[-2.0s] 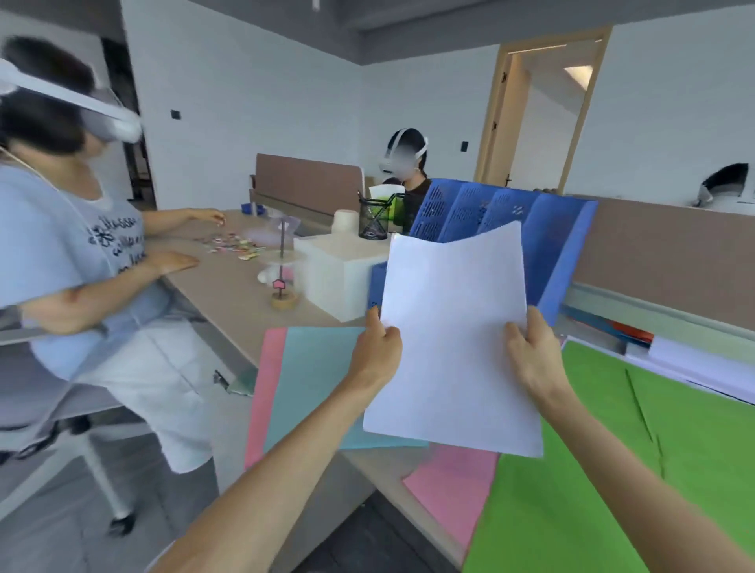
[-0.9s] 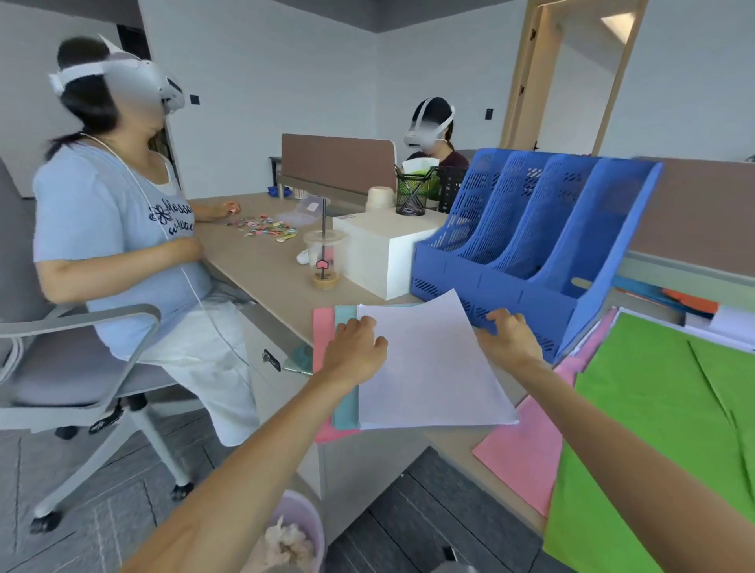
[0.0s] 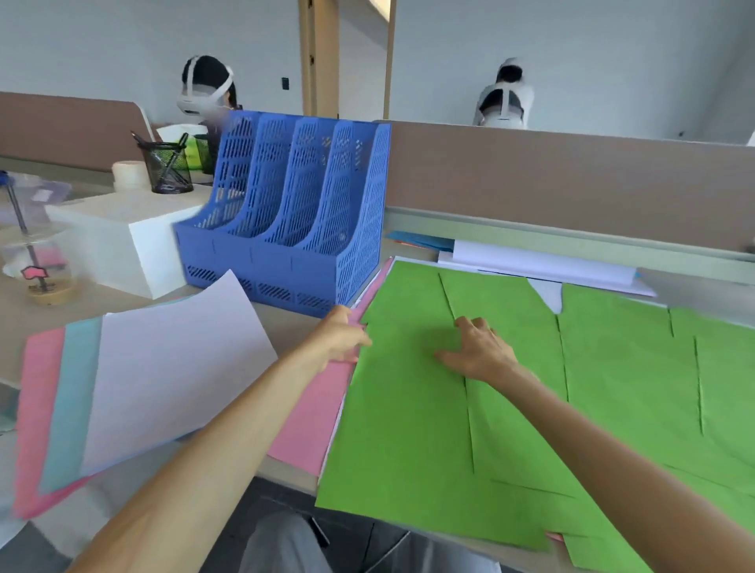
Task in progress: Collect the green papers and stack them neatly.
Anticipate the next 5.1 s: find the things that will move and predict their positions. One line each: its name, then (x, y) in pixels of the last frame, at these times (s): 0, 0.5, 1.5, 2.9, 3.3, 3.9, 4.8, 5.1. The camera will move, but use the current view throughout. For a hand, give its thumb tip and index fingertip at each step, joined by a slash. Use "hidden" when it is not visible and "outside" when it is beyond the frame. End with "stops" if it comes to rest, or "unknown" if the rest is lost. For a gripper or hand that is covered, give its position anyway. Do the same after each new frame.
stack of green papers: (425, 402) (435, 410) (506, 379) (513, 385) (502, 368) (482, 330) (460, 305) (466, 307)
left hand: (368, 342)/(357, 316) (393, 340)/(376, 309) (440, 317)/(417, 299) (463, 345)/(430, 331) (429, 296)/(395, 299) (422, 287)/(398, 276) (406, 301)/(392, 281) (401, 302)/(388, 297)
right hand: (439, 354)/(455, 323) (463, 346)/(473, 333) (519, 336)/(534, 320) (529, 356)/(547, 343) (519, 345)/(531, 335) (505, 333)/(528, 325) (498, 311)/(522, 301) (489, 314)/(505, 302)

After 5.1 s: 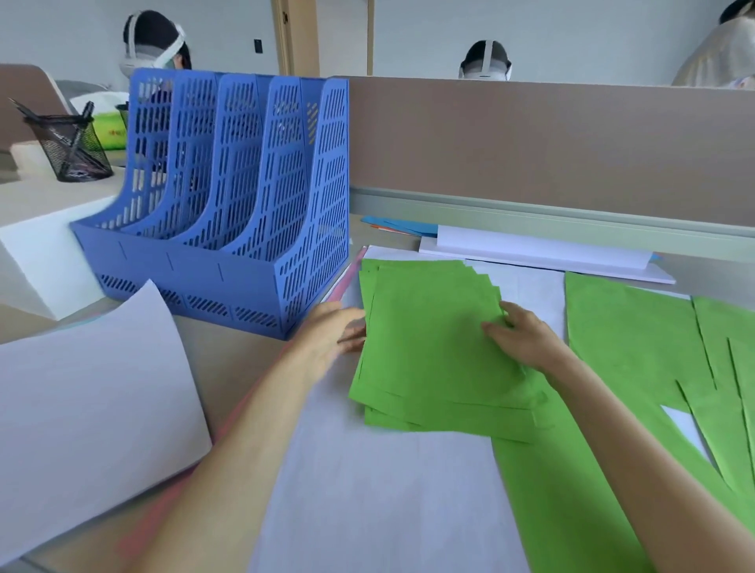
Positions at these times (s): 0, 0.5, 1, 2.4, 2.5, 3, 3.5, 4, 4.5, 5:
stack of green papers: (436, 345) (424, 311) (446, 223) (439, 278) (440, 281) (439, 243) (429, 240) (182, 323) (145, 395) (155, 390)
left hand: (365, 315)/(351, 305) (386, 308)/(360, 265) (374, 247)/(336, 215) (362, 197)/(355, 169) (358, 187)/(346, 158) (358, 198)/(337, 175) (346, 270)/(318, 243) (30, 361)/(32, 329) outside (49, 398)/(55, 366)
right hand: (476, 324)/(496, 304) (484, 308)/(493, 291) (511, 223)/(517, 207) (532, 231)/(517, 196) (532, 231)/(523, 192) (511, 208)/(501, 220) (467, 302)/(454, 313) (215, 319)/(222, 309) (171, 371)/(195, 338) (227, 349)/(241, 313)

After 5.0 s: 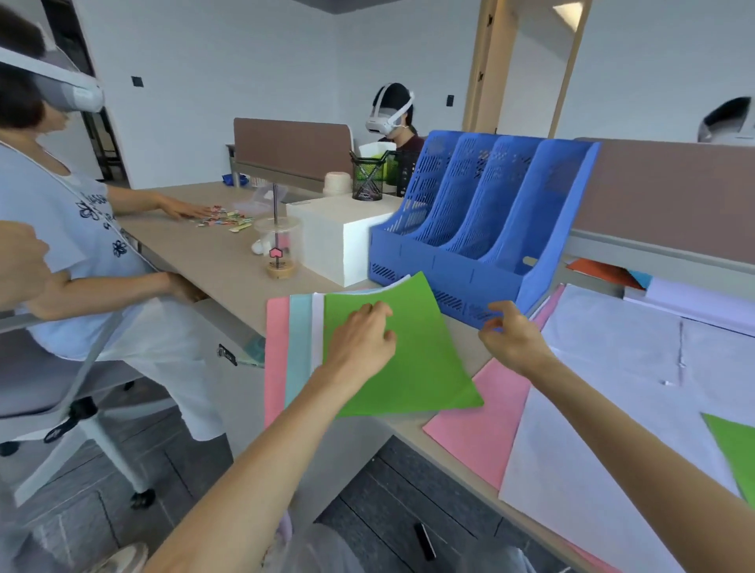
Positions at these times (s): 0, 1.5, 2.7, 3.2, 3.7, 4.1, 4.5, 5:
stack of green papers: (734, 449) outside outside outside outside outside outside outside
left hand: (389, 326)/(388, 309) outside outside outside outside outside outside outside
right hand: (484, 329)/(490, 307) outside outside outside outside outside outside outside

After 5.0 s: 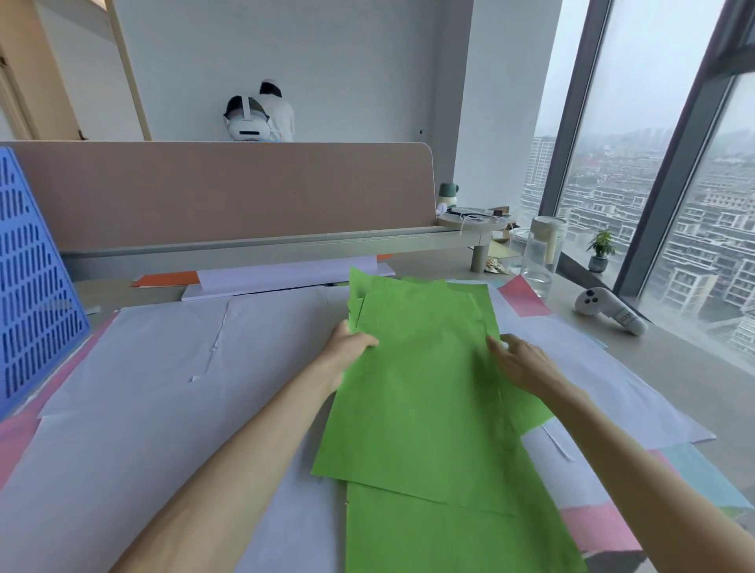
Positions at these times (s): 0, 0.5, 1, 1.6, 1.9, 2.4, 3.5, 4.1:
stack of green papers: (431, 402) (376, 403) (364, 407) (248, 432) (223, 436) (195, 433) (130, 228) (153, 309)
left hand: (382, 343)/(369, 331) (330, 351)/(319, 341) (317, 352)/(308, 339) (160, 369)/(160, 369) (133, 404)/(117, 386) (92, 407)/(53, 389) outside (39, 267)/(37, 250)
right hand: (487, 338)/(501, 340) (443, 347)/(458, 335) (421, 340)/(425, 343) (285, 361)/(296, 346) (235, 368)/(248, 351) (236, 348)/(257, 336) (199, 202)/(212, 177) (210, 277)/(225, 258)

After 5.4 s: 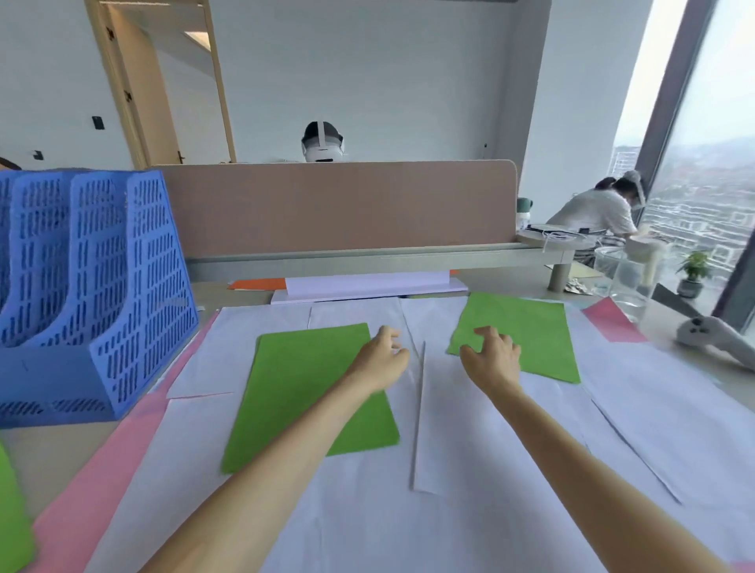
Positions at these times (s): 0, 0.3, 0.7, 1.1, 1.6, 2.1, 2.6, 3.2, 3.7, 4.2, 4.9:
stack of green papers: (304, 390) (304, 390) (304, 390) (304, 390) (304, 390) (304, 390) (318, 399) (296, 334) outside outside outside
green paper sheet: (519, 333) (519, 333) (507, 332) (512, 330) (487, 334) (352, 371) (323, 393) (301, 330) outside outside outside
left hand: (400, 350)/(397, 334) (474, 346)/(452, 332) (467, 339)/(469, 336) (467, 351)/(455, 334) (435, 305)/(457, 318) (296, 361)/(299, 345) (266, 386)/(260, 377) (235, 338)/(225, 325) outside outside outside
right hand: (468, 351)/(479, 332) (548, 355)/(558, 341) (540, 346)/(552, 336) (548, 338)/(557, 335) (542, 354)/(542, 348) (397, 367)/(402, 360) (364, 370)/(383, 361) (336, 318)/(334, 297) (66, 321)/(67, 306) outside outside

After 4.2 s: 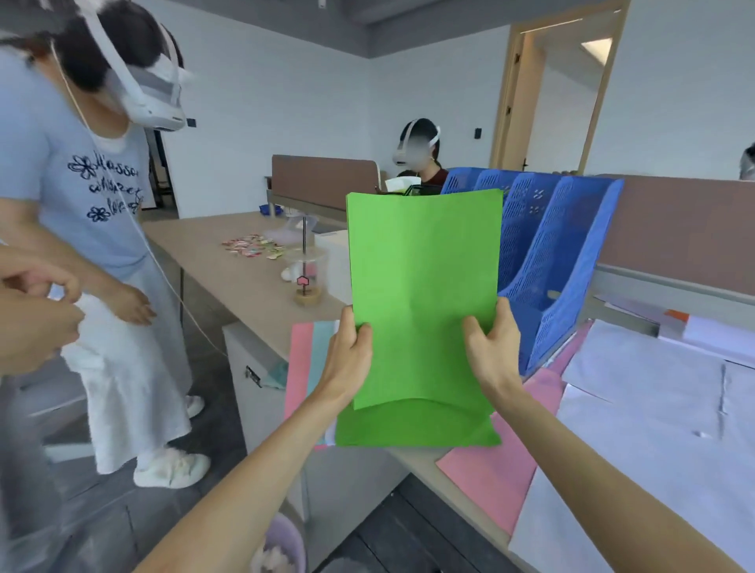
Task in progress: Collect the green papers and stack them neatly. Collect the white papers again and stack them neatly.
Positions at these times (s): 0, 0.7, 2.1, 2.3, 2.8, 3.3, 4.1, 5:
stack of green papers: (422, 301) (405, 384) (388, 374) stops
green paper sheet: (422, 301) (405, 384) (388, 374) stops
loose white paper sheets: (602, 490) (602, 490) (602, 490) (664, 540) outside outside outside outside
left hand: (368, 324)/(373, 315) (348, 372)/(339, 368) (589, 415)/(586, 395) (640, 425)/(610, 407) (697, 446)/(683, 430) outside outside/(752, 450) (624, 373)/(594, 349)
right hand: (472, 320)/(472, 306) (449, 371)/(463, 352) (674, 416)/(652, 404) (720, 474)/(731, 449) outside outside outside outside

